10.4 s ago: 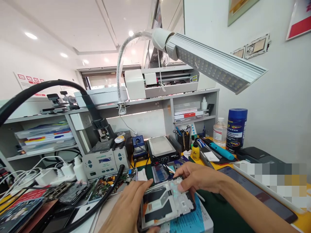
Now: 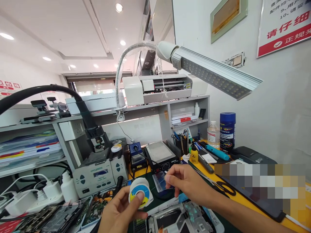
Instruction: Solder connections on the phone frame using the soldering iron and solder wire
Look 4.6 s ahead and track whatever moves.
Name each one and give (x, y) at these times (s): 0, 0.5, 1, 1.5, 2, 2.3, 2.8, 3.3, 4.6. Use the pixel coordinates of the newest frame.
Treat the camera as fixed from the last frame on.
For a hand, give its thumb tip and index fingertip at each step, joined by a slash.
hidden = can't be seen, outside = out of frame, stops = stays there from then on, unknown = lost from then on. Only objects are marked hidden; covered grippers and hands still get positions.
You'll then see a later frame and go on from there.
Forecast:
solder wire spool with blue and yellow label: (140, 193) (140, 196) (143, 196) (131, 193) (130, 193) (131, 194) (135, 197) stops
left hand: (146, 189)/(142, 187) (142, 183)/(144, 191) (146, 196)/(148, 196) (142, 193)/(138, 187) (142, 192)/(137, 187) (143, 192)/(138, 188) (146, 194)/(142, 192) stops
right hand: (164, 176)/(167, 183) (163, 183)/(167, 187) (164, 180)/(166, 186) (162, 187)/(167, 190) (164, 183)/(168, 187) (163, 188)/(163, 183) (164, 188)/(166, 194) (168, 191)/(171, 195) (173, 195)/(173, 196)

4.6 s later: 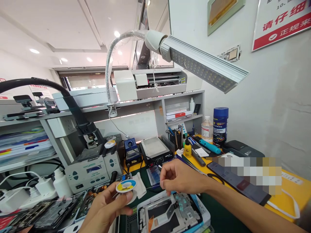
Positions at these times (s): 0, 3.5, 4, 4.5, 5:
phone frame with cracked black screen: (169, 214) (158, 201) stops
right hand: (163, 188)/(163, 188) (177, 206)/(177, 198) (177, 206)/(177, 198) (175, 206)/(181, 201) (175, 204)/(181, 200)

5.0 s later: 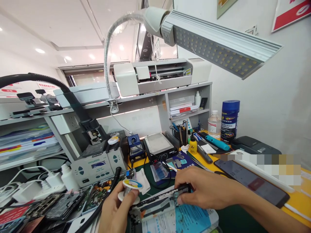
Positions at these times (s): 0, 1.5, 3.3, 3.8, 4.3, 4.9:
black soldering iron: hidden hidden hidden hidden (154, 128) (173, 138)
left hand: (136, 184)/(136, 184) (142, 184)/(142, 192) (139, 188)/(139, 195) (139, 189)/(136, 195) (139, 186)/(139, 195) (141, 186)/(140, 194)
right hand: (180, 204)/(186, 200) (180, 203)/(182, 198) (123, 162)/(126, 160) unknown

